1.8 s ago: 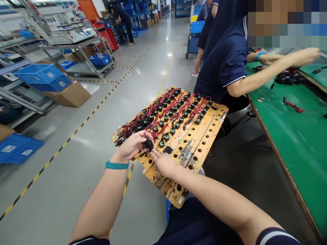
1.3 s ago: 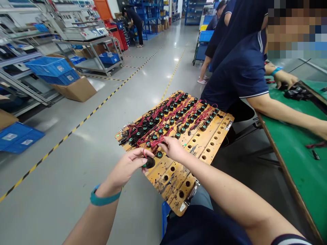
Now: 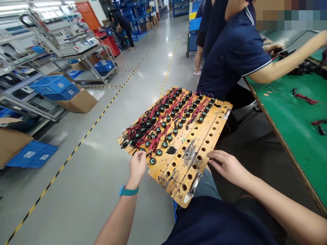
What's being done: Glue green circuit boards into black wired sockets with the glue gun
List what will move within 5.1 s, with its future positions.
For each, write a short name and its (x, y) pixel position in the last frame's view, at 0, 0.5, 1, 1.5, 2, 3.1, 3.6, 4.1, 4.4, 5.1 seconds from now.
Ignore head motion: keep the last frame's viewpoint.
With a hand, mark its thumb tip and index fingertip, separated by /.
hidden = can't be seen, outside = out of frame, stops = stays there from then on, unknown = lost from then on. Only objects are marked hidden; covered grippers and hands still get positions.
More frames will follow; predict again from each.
left hand: (147, 153)/(146, 153) (153, 146)/(153, 143) (154, 146)/(152, 145) (137, 179)/(140, 186) (147, 199)/(149, 205) unknown
right hand: (210, 160)/(205, 158) (241, 182)/(236, 179) (238, 185)/(233, 181) (239, 187)/(236, 183) (246, 189)/(241, 186) outside outside unknown

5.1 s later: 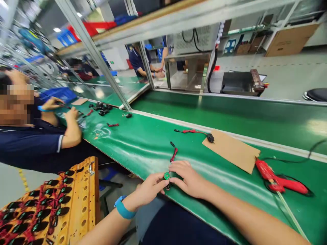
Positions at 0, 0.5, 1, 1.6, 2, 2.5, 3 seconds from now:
black socket with green circuit board and red-black wires: (167, 182) (185, 206) (192, 221) (185, 198) (188, 205) (189, 209) (189, 209)
left hand: (170, 180)/(171, 185) (186, 197)/(190, 211) (191, 206)/(195, 223) (188, 201)/(196, 191) (195, 213)/(196, 211) (189, 198)/(199, 210) (193, 195)/(197, 205)
right hand: (171, 181)/(168, 171) (190, 201)/(192, 204) (198, 209)/(200, 215) (199, 195)/(191, 179) (193, 201)/(197, 203) (195, 204)/(197, 205) (196, 204)/(199, 207)

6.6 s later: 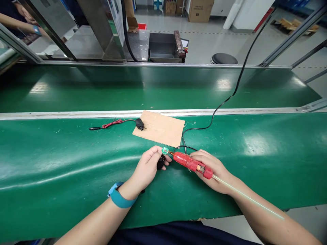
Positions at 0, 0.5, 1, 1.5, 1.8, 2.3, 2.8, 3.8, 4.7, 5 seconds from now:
black socket with green circuit board and red-black wires: (161, 161) (163, 163) (165, 163) (165, 162) (165, 162) (166, 160) (165, 158) (151, 166) (117, 226) (110, 234)
red hot glue gun: (192, 164) (191, 166) (191, 165) (191, 164) (191, 165) (190, 165) (189, 168) (186, 149) (190, 146) (190, 146)
left hand: (165, 149)/(166, 156) (166, 153)/(168, 160) (167, 154)/(169, 162) (166, 154)/(168, 162) (165, 154)/(169, 161) (165, 154)/(166, 163) (162, 157)/(164, 164) (151, 158)/(155, 166) (120, 208)/(129, 224) (112, 216)/(120, 233)
right hand: (196, 170)/(188, 164) (193, 170)/(189, 168) (195, 170)/(194, 172) (195, 170)/(194, 172) (195, 171)/(195, 173) (195, 170)/(194, 171) (193, 173)/(191, 171) (190, 154)/(189, 149) (137, 184)/(142, 189) (155, 146)/(158, 153)

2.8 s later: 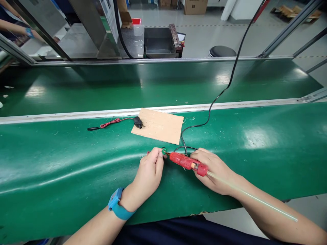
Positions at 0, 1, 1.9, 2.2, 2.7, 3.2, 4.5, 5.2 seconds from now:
black socket with green circuit board and red-black wires: (164, 155) (151, 164) (119, 224) (112, 231) (105, 240) (114, 231) (112, 239) (126, 217)
red hot glue gun: (189, 163) (185, 145) (190, 141) stops
left hand: (162, 154)/(164, 160) (150, 156)/(155, 163) (121, 205)/(130, 221) (113, 214)/(121, 230) (106, 219)/(124, 216) (119, 231)/(118, 203) (121, 236)/(113, 205) (132, 219)/(136, 208)
right hand: (193, 168)/(191, 167) (190, 149)/(189, 144) (137, 182)/(142, 187) (154, 143)/(157, 150) (126, 224)/(119, 238) (126, 239)/(134, 237) outside/(124, 234) (125, 225)/(132, 213)

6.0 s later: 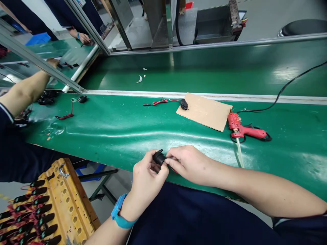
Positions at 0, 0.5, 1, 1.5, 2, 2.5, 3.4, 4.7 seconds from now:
left hand: (164, 163)/(162, 153) (161, 161)/(160, 159) (160, 159)/(159, 157) (164, 159)/(162, 158) (164, 160)/(163, 159) (166, 161)/(164, 160) (167, 160)/(165, 160) (165, 165)/(165, 163)
right hand: (167, 160)/(171, 165) (177, 141)/(179, 147) (161, 197)/(173, 199) (146, 228)/(165, 197) (147, 221)/(161, 193) (146, 207)/(162, 192) (145, 211)/(161, 191) (162, 169)/(155, 162)

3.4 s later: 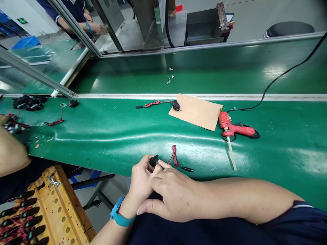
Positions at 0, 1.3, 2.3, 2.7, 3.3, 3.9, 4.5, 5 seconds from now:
black socket with green circuit board and red-black wires: (154, 161) (148, 167) outside outside outside outside outside outside
left hand: (160, 163)/(158, 163) (158, 167)/(158, 166) outside outside outside outside outside outside
right hand: (136, 218)/(154, 195) (154, 172)/(147, 165) (107, 227)/(102, 216) (125, 207)/(128, 199) (124, 204)/(127, 200) (123, 208)/(125, 202) outside outside

